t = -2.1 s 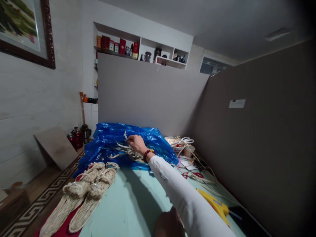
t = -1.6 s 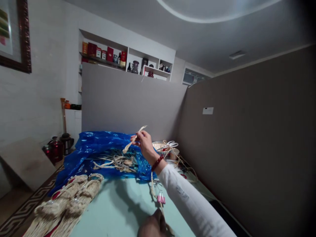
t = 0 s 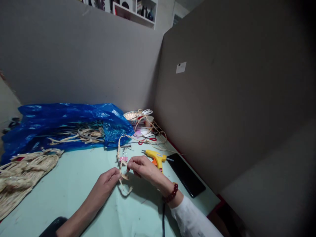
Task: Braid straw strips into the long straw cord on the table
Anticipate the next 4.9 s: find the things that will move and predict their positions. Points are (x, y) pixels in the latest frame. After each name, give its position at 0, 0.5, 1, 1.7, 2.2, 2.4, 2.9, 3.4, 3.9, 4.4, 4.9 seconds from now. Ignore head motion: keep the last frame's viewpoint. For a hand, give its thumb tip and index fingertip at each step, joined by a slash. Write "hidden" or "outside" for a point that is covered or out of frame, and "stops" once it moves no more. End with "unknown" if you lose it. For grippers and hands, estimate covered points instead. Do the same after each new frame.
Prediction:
short straw strip: (125, 170) (123, 178) (125, 178) (124, 175) (130, 172) (131, 170) (136, 154) (115, 169) (116, 169) stops
left hand: (124, 173)/(119, 181) (123, 171)/(120, 178) (126, 173)/(122, 178) (123, 173)/(118, 181) (120, 173)/(113, 183) (119, 174)/(114, 183) (121, 172)/(117, 178) (123, 172)/(120, 175) (123, 173)/(120, 177) (124, 173)/(118, 181) (123, 173)/(122, 175)
right hand: (128, 166)/(127, 173) (127, 176)/(129, 184) (129, 175)/(134, 182) (128, 175)/(129, 182) (142, 171)/(144, 174) (145, 165)/(147, 170) (153, 154)/(152, 156) (123, 176)/(124, 175) (123, 177)/(125, 184) (125, 178)/(126, 185) (122, 178)/(124, 179)

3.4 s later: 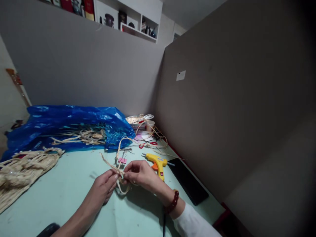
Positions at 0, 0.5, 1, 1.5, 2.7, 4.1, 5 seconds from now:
short straw strip: (116, 169) (116, 170) (118, 170) (117, 172) (119, 173) stops
left hand: (123, 172)/(120, 177) (123, 174)/(119, 178) (124, 174)/(117, 182) (124, 173)/(121, 177) (126, 174)/(121, 178) (126, 174)/(119, 180) (128, 178)/(125, 175)
right hand: (123, 176)/(124, 176) (123, 178)/(125, 186) (125, 179)/(125, 186) (122, 179)/(123, 181) stops

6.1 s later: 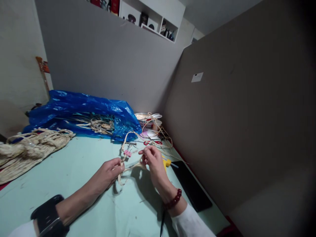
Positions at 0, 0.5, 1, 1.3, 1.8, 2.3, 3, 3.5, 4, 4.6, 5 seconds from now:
long braided straw cord: (123, 158) (122, 158) (121, 156) (122, 160) (124, 156) (128, 156) (129, 157) (129, 158) (129, 158) (130, 159) (127, 159)
short straw strip: (138, 165) (177, 126) (99, 121) hidden hidden hidden hidden hidden hidden hidden hidden
left hand: (130, 166)/(122, 171) (128, 168)/(128, 170) (128, 165)/(132, 164) (128, 167)/(129, 170) (130, 166)/(125, 171) (129, 163)/(129, 166) (130, 165)/(131, 161) (132, 166)/(132, 165) (131, 165)/(126, 173) (131, 168)/(129, 171) (131, 170)/(123, 173)
right hand: (144, 148)/(144, 152) (176, 129)/(177, 130) (109, 117)/(102, 118) (122, 150)/(121, 155) (134, 146)/(133, 149) (135, 161)/(136, 166) (130, 169)/(128, 172) (131, 167)/(130, 168) (132, 168)/(132, 171) (131, 166)/(132, 171) (132, 169)/(129, 171)

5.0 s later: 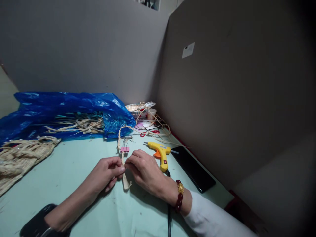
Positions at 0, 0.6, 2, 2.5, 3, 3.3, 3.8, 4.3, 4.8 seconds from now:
left hand: (129, 167)/(120, 171) (126, 171)/(126, 174) (129, 166)/(126, 166) (126, 169)/(121, 163) (122, 169)/(120, 180) (125, 172)/(125, 183) (122, 185)/(131, 191) (129, 167)/(127, 172) (130, 170)/(127, 180)
right hand: (129, 166)/(127, 168) (126, 175)/(126, 178) (121, 170)/(120, 175) (126, 169)/(125, 173) (126, 171)/(128, 174) (126, 168)/(127, 171) (123, 171)/(126, 173) (125, 168)/(126, 171) (128, 171)/(126, 176)

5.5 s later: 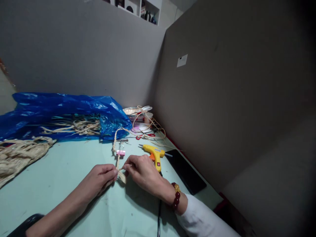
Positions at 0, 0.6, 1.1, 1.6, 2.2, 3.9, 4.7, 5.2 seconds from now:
left hand: (123, 170)/(114, 181) (120, 165)/(112, 177) (124, 172)/(121, 181) (116, 174)/(118, 187) (119, 174)/(117, 189) (122, 175)/(116, 181) (121, 173)/(113, 180) (121, 173)/(114, 182)
right hand: (126, 168)/(124, 172) (118, 184)/(118, 190) (118, 170)/(117, 182) (118, 170)/(116, 174) (121, 172)/(119, 177) (121, 176)/(122, 169) (124, 177)/(122, 175) (122, 179)/(120, 175)

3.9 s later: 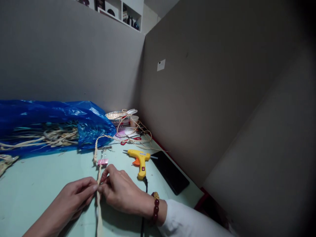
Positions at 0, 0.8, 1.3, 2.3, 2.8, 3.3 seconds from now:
long braided straw cord: (100, 171) (94, 175) (94, 174) (94, 173) (92, 167) (102, 183)
left hand: (103, 187)/(96, 195) (101, 186)/(92, 195) (101, 185)/(92, 197) (99, 185)/(92, 193) (95, 192)/(100, 192) (100, 192)/(109, 189)
right hand: (101, 189)/(102, 181) (105, 190)/(102, 187) (102, 193)/(100, 188) (99, 192)/(103, 200) (83, 154)/(83, 159) (58, 140)/(62, 141)

